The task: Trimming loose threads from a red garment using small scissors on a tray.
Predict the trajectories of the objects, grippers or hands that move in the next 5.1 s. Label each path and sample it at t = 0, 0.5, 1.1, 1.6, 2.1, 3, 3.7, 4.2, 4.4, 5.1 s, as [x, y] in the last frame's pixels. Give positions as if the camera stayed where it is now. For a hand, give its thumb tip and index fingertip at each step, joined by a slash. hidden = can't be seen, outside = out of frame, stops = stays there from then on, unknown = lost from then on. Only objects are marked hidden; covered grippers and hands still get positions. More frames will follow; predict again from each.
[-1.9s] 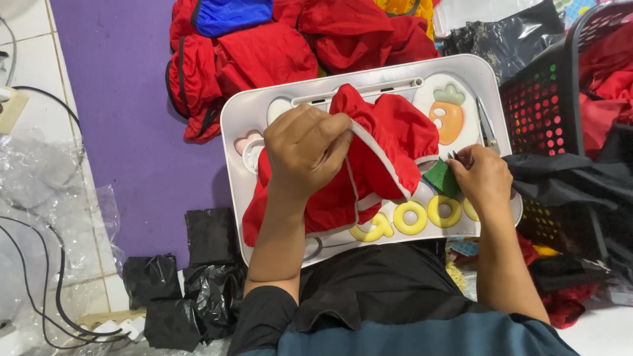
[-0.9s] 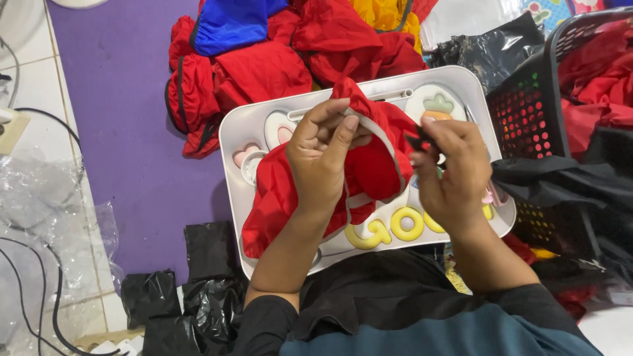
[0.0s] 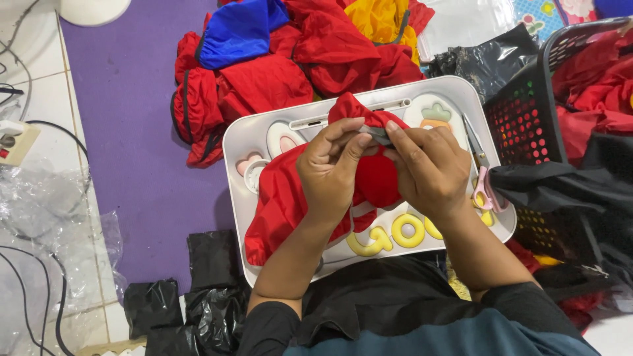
red garment with grey elastic trim: [354, 180] [355, 180] [360, 186] [362, 180] [359, 187] [357, 192] stops
small black thread snips: [382, 136] [410, 145] [415, 165] [433, 164] [419, 171] [390, 162] [390, 163] [404, 161] [397, 165] [402, 162]
left hand: [366, 136]/[359, 121] [362, 135]/[360, 121] [345, 133]/[350, 142] [343, 135]/[346, 152] [359, 142]/[368, 138] [369, 147]/[372, 147] stops
right hand: [389, 140]/[387, 123] [406, 152]/[402, 121] [416, 129]/[417, 135] [426, 127]/[425, 129] [391, 150]/[399, 153] [393, 171]/[395, 148] [395, 171]/[396, 149] [402, 170]/[403, 147] [398, 175]/[400, 151] [400, 170]/[400, 148]

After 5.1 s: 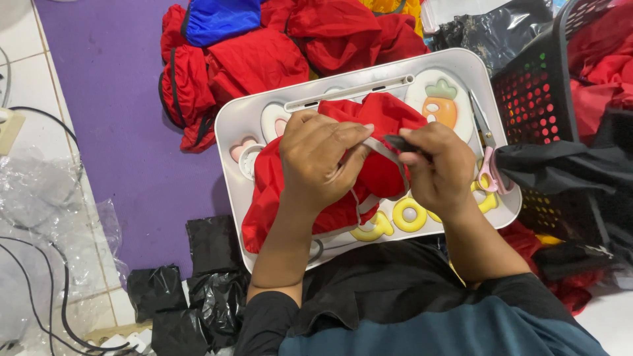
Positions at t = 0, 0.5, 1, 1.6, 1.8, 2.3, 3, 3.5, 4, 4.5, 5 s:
red garment with grey elastic trim: [351, 181] [355, 174] [356, 172] [355, 178] [353, 174] [353, 176] [346, 167] [371, 143] [358, 136] [331, 145] [325, 154]
small black thread snips: [403, 144] [440, 134] [449, 123] [423, 136] [424, 139] [400, 147] [430, 152] [466, 143] [454, 147] [446, 167] [407, 156]
left hand: [367, 133]/[370, 135] [372, 146]/[376, 149] [362, 148]/[369, 153] [374, 152]/[382, 150] [367, 144]/[375, 140] [371, 141]/[379, 137] [375, 158]/[388, 152] [362, 111]/[369, 125] [423, 178]/[418, 173] [343, 145]/[353, 153] [342, 158]/[351, 164]
right hand: [401, 154]/[400, 129] [417, 135]/[416, 140] [422, 129]/[420, 135] [396, 140]/[397, 128] [413, 148]/[416, 108] [393, 152]/[396, 127] [397, 166]/[410, 126] [458, 113]/[458, 119] [445, 122]/[447, 128] [435, 158]/[417, 164] [397, 154]/[391, 160]

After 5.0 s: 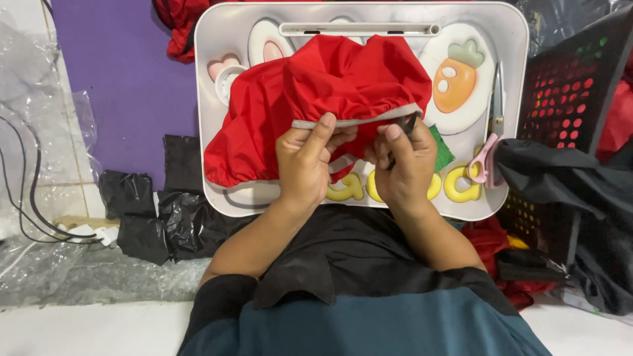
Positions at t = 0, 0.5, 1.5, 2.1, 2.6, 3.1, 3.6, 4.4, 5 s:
red garment with grey elastic trim: [312, 107] [310, 105] [310, 101] [306, 101] [300, 105] [307, 104] [309, 110] [291, 103] [293, 105]
small black thread snips: [404, 132] [399, 151] [453, 133] [372, 189] [397, 159] [443, 156] [437, 146] [429, 130] hidden
left hand: [330, 117]/[339, 126] [336, 130]/[340, 136] [299, 117]/[307, 133] [308, 123]/[318, 138] [327, 143]/[310, 131] [279, 125]/[288, 126] [332, 147]/[338, 146] [322, 130]/[329, 124] [311, 128]/[312, 135]
right hand: [394, 127]/[385, 131] [365, 144]/[369, 140] [435, 111]/[430, 134] [345, 158]/[359, 157] [375, 128]/[380, 129] [413, 128]/[422, 130] [441, 120]/[443, 119] [400, 111]/[406, 102] [401, 117]/[389, 122]

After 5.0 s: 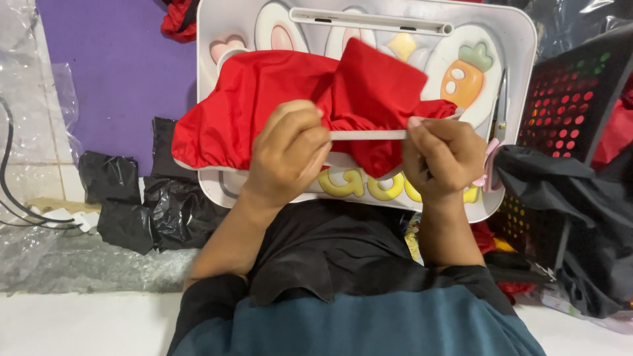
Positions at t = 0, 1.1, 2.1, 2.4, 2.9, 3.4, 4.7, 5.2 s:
red garment with grey elastic trim: [312, 99] [316, 105] [302, 107] [301, 102] [295, 107] [307, 106] [305, 112] [302, 110]
small black thread snips: hidden [465, 148] [467, 130] [464, 134] [385, 167] [421, 166] [409, 148] [412, 150]
left hand: [331, 125]/[332, 133] [310, 131]/[308, 152] [317, 131]/[318, 146] [325, 125]/[326, 135] [359, 146]/[358, 138] [331, 137]/[330, 142] [352, 149]/[353, 136] [354, 142]/[347, 126]
right hand: [420, 119]/[408, 123] [458, 106]/[455, 116] [438, 110]/[436, 123] [434, 110]/[432, 119] [362, 135]/[361, 134] [411, 124]/[405, 127] [389, 122]/[389, 122] [403, 160]/[424, 102]

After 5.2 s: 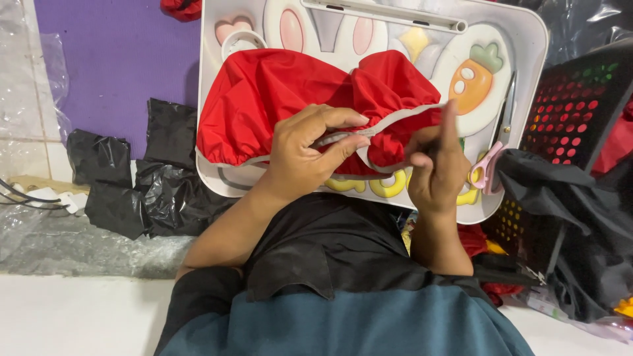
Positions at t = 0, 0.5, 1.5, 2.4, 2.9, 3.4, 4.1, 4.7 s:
small black thread snips: [427, 150] [393, 147] [387, 149] [391, 148] [390, 148] [400, 149] [398, 146] [400, 171]
left hand: [369, 138]/[365, 121] [371, 139]/[366, 129] [368, 142]/[363, 132] [371, 143]/[366, 132] [370, 143]/[366, 130] [370, 143]/[366, 127] [368, 143]/[363, 128] [348, 136]/[363, 126]
right hand: [418, 159]/[444, 101] [380, 153]/[397, 127] [375, 156]/[390, 134] [382, 155]/[394, 134] [380, 154]/[393, 132] [386, 157]/[402, 133] [387, 152]/[398, 129] [362, 166]/[387, 150]

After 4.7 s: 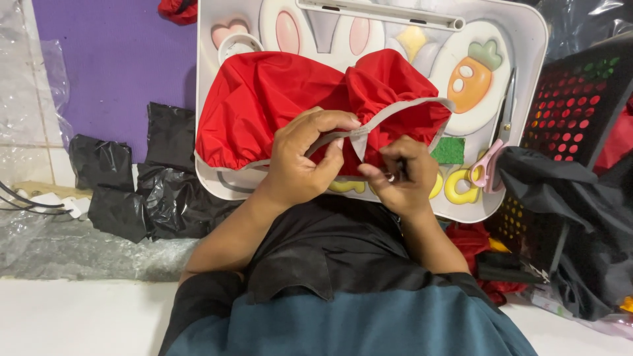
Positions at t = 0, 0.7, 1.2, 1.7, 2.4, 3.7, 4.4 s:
small black thread snips: [398, 170] [380, 144] [388, 144] [379, 144] [379, 144] [381, 163] [422, 113]
left hand: [344, 136]/[358, 126] [361, 135]/[360, 123] [367, 138]/[366, 124] [366, 136]/[366, 124] [367, 140]/[362, 125] [358, 131]/[357, 117] [377, 153]/[372, 151]
right hand: [359, 166]/[384, 150] [369, 151]/[383, 125] [377, 151]/[391, 128] [371, 150]/[385, 129] [369, 150]/[382, 124] [341, 168]/[374, 145] [402, 100]/[399, 96]

